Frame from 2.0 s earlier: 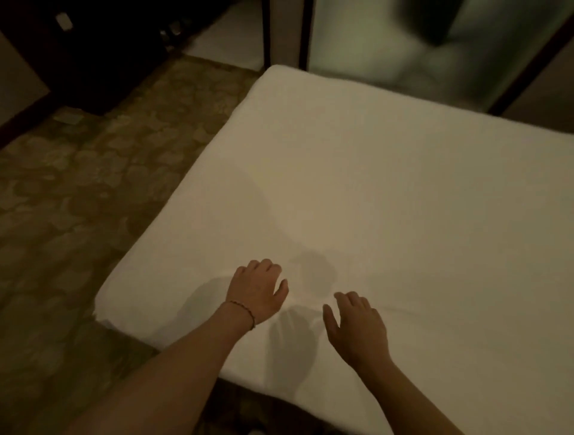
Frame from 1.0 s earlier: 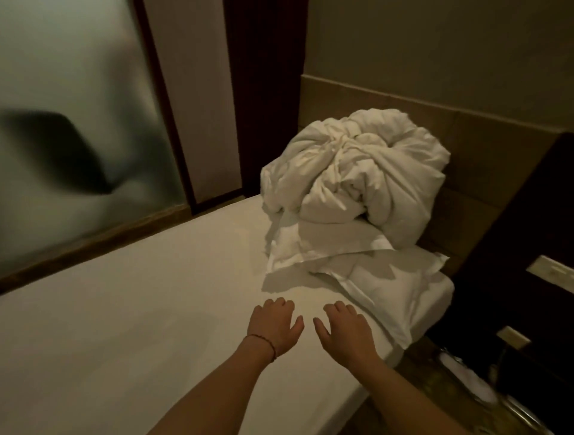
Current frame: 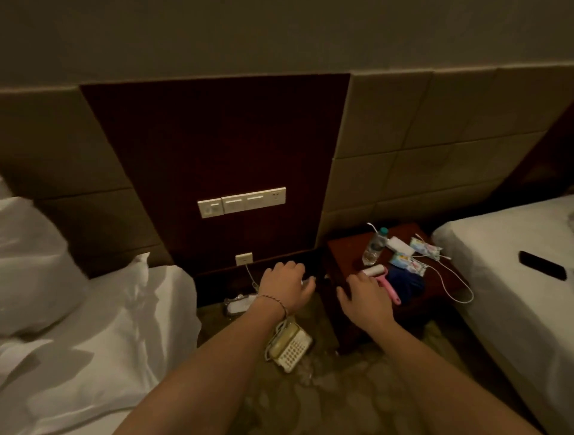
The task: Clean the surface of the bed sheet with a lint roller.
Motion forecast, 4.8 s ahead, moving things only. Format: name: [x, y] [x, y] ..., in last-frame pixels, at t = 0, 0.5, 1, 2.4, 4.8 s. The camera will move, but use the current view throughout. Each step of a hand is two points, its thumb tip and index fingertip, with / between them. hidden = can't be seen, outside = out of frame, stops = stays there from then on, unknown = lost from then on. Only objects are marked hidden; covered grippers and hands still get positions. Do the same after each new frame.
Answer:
pink lint roller: [380, 278] [380, 278] [380, 278] [349, 255] outside
left hand: [315, 276]/[303, 278] [364, 246]/[354, 247] [377, 271]/[367, 272] [335, 275]/[323, 277] outside
right hand: [338, 286]/[345, 287] [392, 268]/[399, 270] [387, 273]/[395, 280] [362, 266]/[361, 268] outside

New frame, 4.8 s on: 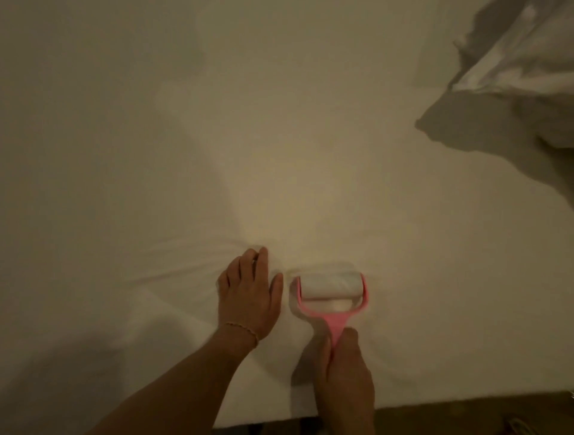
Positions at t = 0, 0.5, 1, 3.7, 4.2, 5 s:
pink lint roller: [333, 298] [324, 176] [400, 290] [491, 145] [484, 152] [473, 164]
left hand: [275, 275]/[258, 254] [270, 258]/[258, 246] [313, 209]/[300, 189] [381, 180]/[368, 153] unknown
right hand: [317, 340]/[329, 346] [324, 201]/[338, 204] [418, 316]/[420, 329] [493, 166]/[496, 173] unknown

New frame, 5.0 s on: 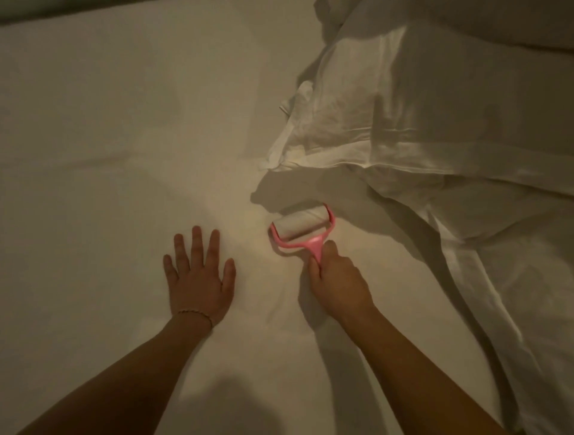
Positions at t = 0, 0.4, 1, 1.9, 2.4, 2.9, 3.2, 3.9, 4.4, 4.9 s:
pink lint roller: [305, 232] [367, 369] [334, 258] [358, 271] [374, 324] [389, 398] [333, 278] [389, 417] [335, 282] [371, 317]
left hand: [228, 261]/[212, 233] [275, 272]/[265, 239] [275, 272]/[264, 240] [275, 273]/[264, 240] [275, 273]/[264, 240] [274, 275]/[263, 242] [274, 274]/[263, 242] [274, 274]/[264, 242] [273, 274]/[262, 242] [268, 276]/[261, 243]
right hand: [312, 254]/[323, 255] [373, 391]/[377, 433] [339, 283]/[351, 295] [366, 306]/[378, 318] [377, 361]/[391, 367] [384, 429]/[395, 430] [343, 299]/[352, 299] outside [343, 312]/[351, 315] [376, 359]/[389, 368]

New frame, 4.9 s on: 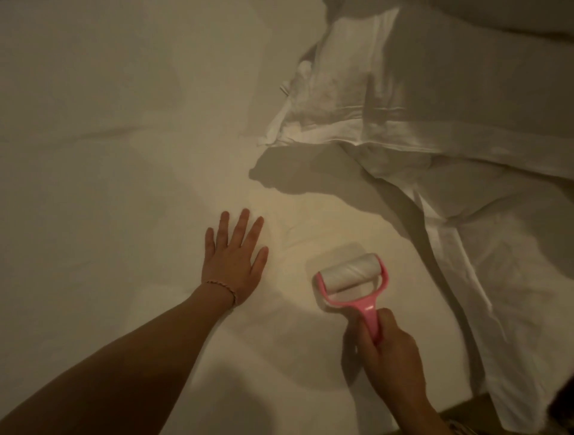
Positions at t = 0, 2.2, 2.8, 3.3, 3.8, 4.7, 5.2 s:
pink lint roller: [355, 285] [313, 255] [286, 199] [302, 232] [318, 266] [261, 141] [317, 258]
left hand: [262, 247]/[257, 216] [217, 193]/[204, 166] stops
right hand: [357, 321]/[368, 330] [307, 283]/[326, 295] [288, 223]/[301, 224] unknown

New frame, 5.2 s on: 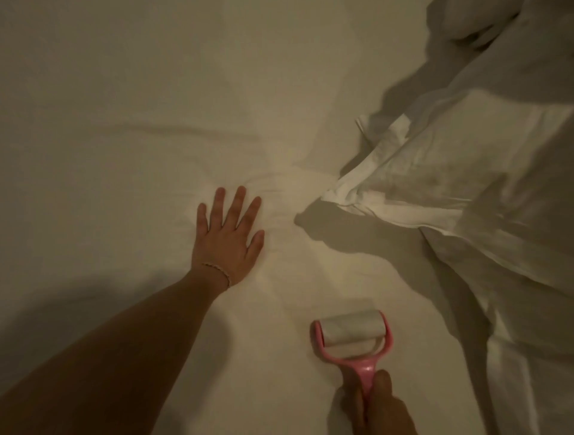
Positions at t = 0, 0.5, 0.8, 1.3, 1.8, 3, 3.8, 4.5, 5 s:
pink lint roller: [355, 341] [350, 346] [331, 261] [335, 326] [354, 289] [375, 331] [304, 186] [356, 51] [376, 65]
left hand: [258, 231]/[252, 197] [258, 231]/[253, 197] [258, 231]/[253, 197] [258, 231]/[253, 197] [259, 232]/[254, 197] [259, 232]/[253, 199] [250, 207]/[244, 176] [292, 58]/[283, 30] [310, 49]/[302, 24]
right hand: [337, 376]/[363, 399] [337, 373]/[357, 382] [329, 289]/[339, 292] [328, 358]/[349, 356] [345, 328]/[359, 338] [378, 369]/[396, 371] [310, 214]/[315, 216] [353, 70]/[360, 83] [359, 81]/[374, 82]

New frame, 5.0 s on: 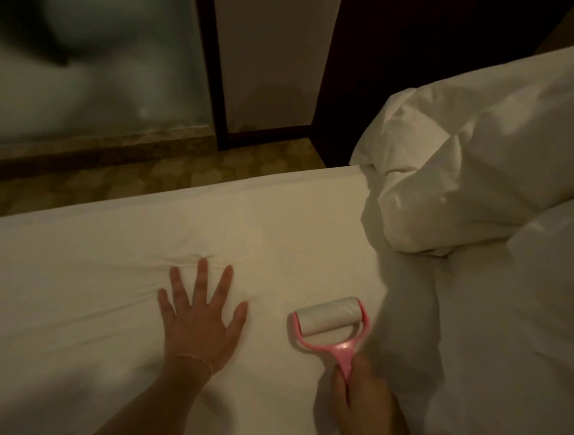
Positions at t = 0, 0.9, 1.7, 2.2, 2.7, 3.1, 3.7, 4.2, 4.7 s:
pink lint roller: [334, 329] [293, 322] [315, 378] [269, 270] [307, 366] [318, 315] [333, 301] [302, 222] [325, 287]
left hand: [241, 304]/[226, 269] [233, 305]/[222, 271] [228, 306]/[219, 273] [227, 306]/[219, 272] [227, 309]/[219, 276] [228, 308]/[219, 274] [229, 306]/[218, 275] [230, 307]/[221, 276] [245, 258]/[223, 225]
right hand: [318, 358]/[340, 361] [294, 345]/[312, 336] outside [265, 288]/[282, 301] [300, 420]/[320, 429] [307, 331]/[330, 353] [332, 320]/[348, 340] [301, 233]/[315, 243] [322, 300]/[335, 317]

